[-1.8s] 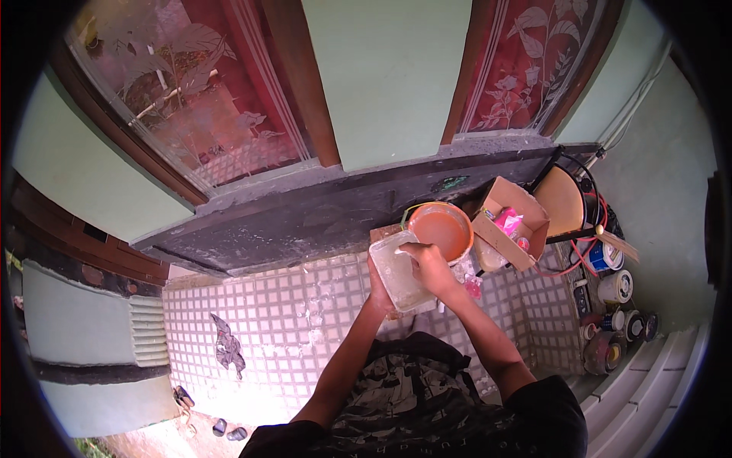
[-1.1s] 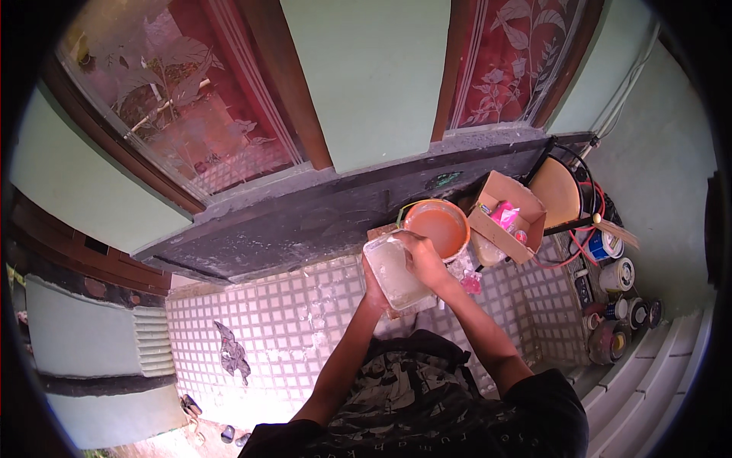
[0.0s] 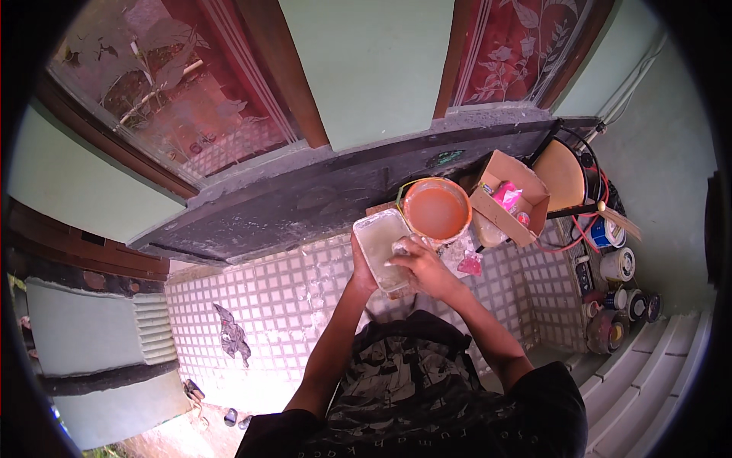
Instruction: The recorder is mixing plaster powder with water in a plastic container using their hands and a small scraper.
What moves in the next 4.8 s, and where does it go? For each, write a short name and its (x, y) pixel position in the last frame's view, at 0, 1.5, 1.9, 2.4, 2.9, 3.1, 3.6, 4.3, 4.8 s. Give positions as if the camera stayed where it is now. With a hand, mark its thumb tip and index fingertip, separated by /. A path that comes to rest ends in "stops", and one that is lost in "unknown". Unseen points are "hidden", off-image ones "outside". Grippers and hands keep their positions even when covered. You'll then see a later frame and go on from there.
rectangular plastic container: (384, 250) (346, 297) (338, 306) (345, 304) (352, 302) (353, 298) (365, 280) (389, 254) (386, 249)
left hand: (348, 230)/(390, 220) (322, 283)/(351, 276) (313, 293)/(338, 286) unknown
right hand: (406, 271)/(392, 261) (395, 256)/(394, 255) (383, 260)/(382, 261) (392, 264)/(393, 259) (406, 262)/(396, 257) (405, 250)/(403, 255) (403, 244)/(403, 238) (387, 227)/(389, 215) (396, 241)/(390, 224)

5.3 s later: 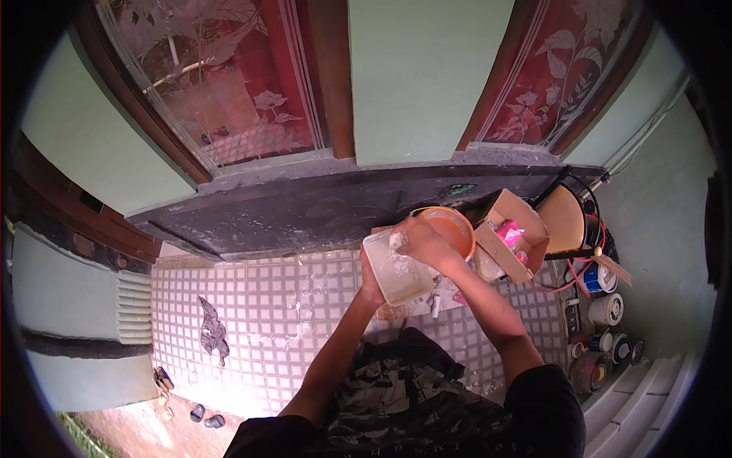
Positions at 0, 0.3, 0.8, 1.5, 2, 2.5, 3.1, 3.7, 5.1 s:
rectangular plastic container: (398, 267) (399, 270) (391, 265) (387, 263) (391, 268) (395, 269) (389, 266) (371, 281) (367, 326)
left hand: (360, 242)/(399, 235) (361, 242)/(400, 235) (352, 242)/(392, 233) (350, 242)/(392, 234) (354, 243)/(393, 235) (358, 244)/(396, 236) (354, 245)/(388, 234) (335, 268)/(363, 258) (344, 314)/(367, 308)
right hand: (401, 252)/(396, 239) (385, 247)/(377, 235) (401, 257)/(394, 243) (409, 276)/(397, 260) (393, 246)/(384, 235) (402, 243)/(391, 231) (405, 254)/(400, 235) (426, 259)/(425, 251) (381, 282)/(386, 278)

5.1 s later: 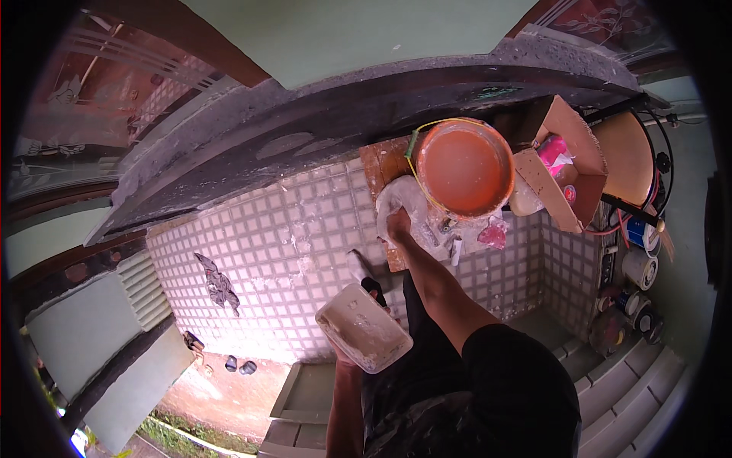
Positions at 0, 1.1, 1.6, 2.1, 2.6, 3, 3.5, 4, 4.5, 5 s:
rectangular plastic container: (364, 327) (378, 298) (393, 300) (389, 313) (383, 316) (397, 314) (395, 317) (395, 322) (399, 326) (402, 325)
left hand: (330, 319)/(364, 295) (326, 290)/(363, 267) (332, 271)/(385, 256) (322, 282)/(385, 270) (314, 290)/(388, 268) (327, 291)/(400, 265) (324, 292)/(397, 272) (324, 296)/(397, 275) (333, 298)/(404, 279) (336, 294)/(407, 278)
right hand: (388, 210)/(394, 201) (411, 222)/(406, 215) (400, 291)/(398, 268) (378, 301)/(368, 278) (419, 332)/(401, 312) (418, 305)/(401, 282) (407, 341)/(382, 329) (435, 337)/(412, 325) (408, 306)/(398, 295) (393, 343)/(351, 330)

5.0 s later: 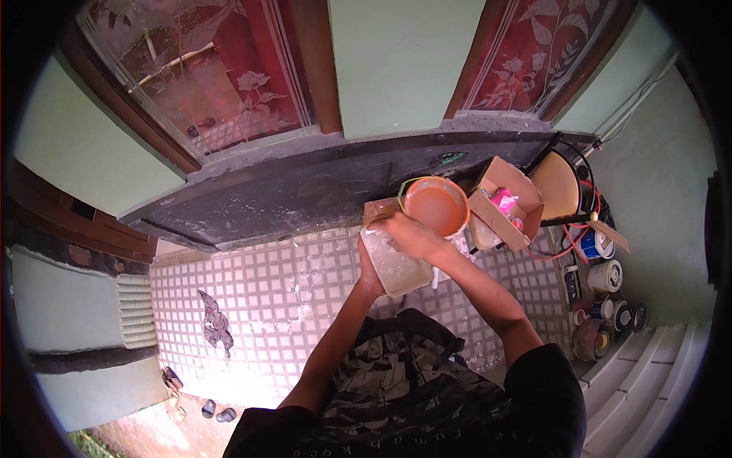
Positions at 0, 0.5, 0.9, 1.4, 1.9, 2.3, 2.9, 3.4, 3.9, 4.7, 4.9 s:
rectangular plastic container: (397, 259) (373, 264) (362, 293) (366, 294) hidden hidden hidden hidden hidden (369, 292) (376, 284)
left hand: (359, 233)/(397, 226) (334, 252)/(364, 239) (328, 285)/(354, 273) (331, 288)/(354, 275) unknown
right hand: (394, 239)/(372, 229) (415, 234)/(416, 224) (383, 263)/(386, 252) (393, 253)/(393, 246) (404, 241)/(408, 238) (400, 242)/(401, 237) (390, 252)/(388, 250) (390, 256)/(390, 253) (385, 253)/(388, 250) (390, 246)/(393, 243) (405, 244)/(403, 238)

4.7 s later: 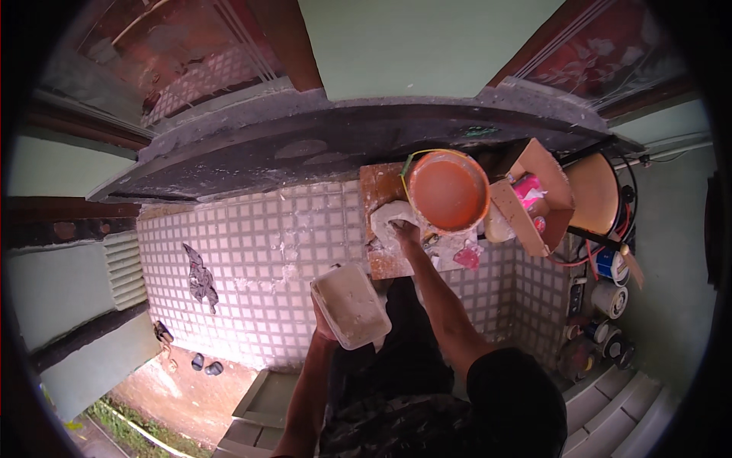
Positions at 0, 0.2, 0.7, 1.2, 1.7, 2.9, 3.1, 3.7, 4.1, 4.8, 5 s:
rectangular plastic container: (350, 306) (360, 299) (382, 286) (380, 292) (375, 293) (377, 300) (385, 297) (386, 295) (389, 292) (378, 294) (370, 285)
left hand: (311, 289)/(346, 274) (318, 277)/(358, 269) (340, 249)/(387, 246) (333, 256)/(385, 252) (320, 258)/(384, 250) (327, 267)/(391, 258) (335, 264)/(396, 255) (335, 263)/(392, 250) (338, 258)/(392, 249) (328, 259)/(389, 251) (316, 255)/(371, 243)
right hand: (388, 224)/(393, 219) (405, 232)/(405, 222) (398, 260)/(398, 242) (387, 265)/(385, 243) (400, 319)/(388, 295) (416, 314)/(397, 299) (417, 295)/(402, 281) (397, 301)/(376, 284) (379, 268)/(365, 255) (420, 312)/(391, 293) (413, 306)/(391, 289)

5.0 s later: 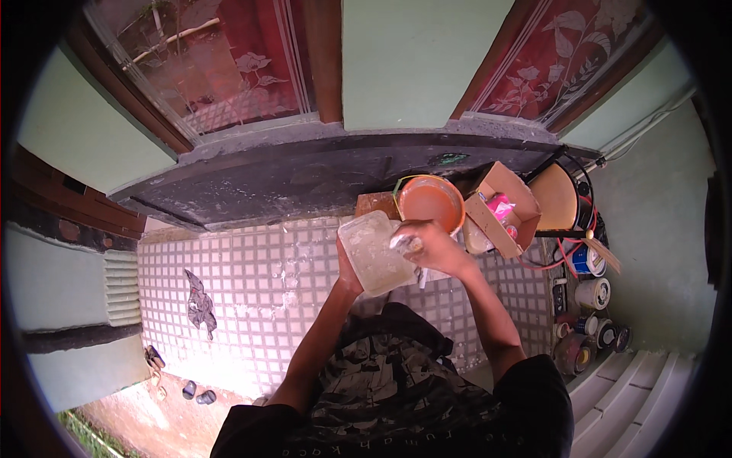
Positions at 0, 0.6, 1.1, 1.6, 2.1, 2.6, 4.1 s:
rectangular plastic container: (376, 253) (348, 287) (360, 291) (356, 278) (357, 265) (382, 250) (383, 251)
left hand: (336, 230)/(377, 221) (312, 278)/(341, 265) (325, 282)/(352, 273) (318, 271)/(348, 257) (318, 251)/(350, 241) (346, 226)/(382, 219) (343, 230)/(383, 220)
right hand: (411, 257)/(394, 241) (389, 254)/(388, 250) (394, 239)/(395, 236) (385, 244)/(388, 240) (405, 236)/(406, 230) (397, 233)/(394, 223) (402, 235)/(387, 227)

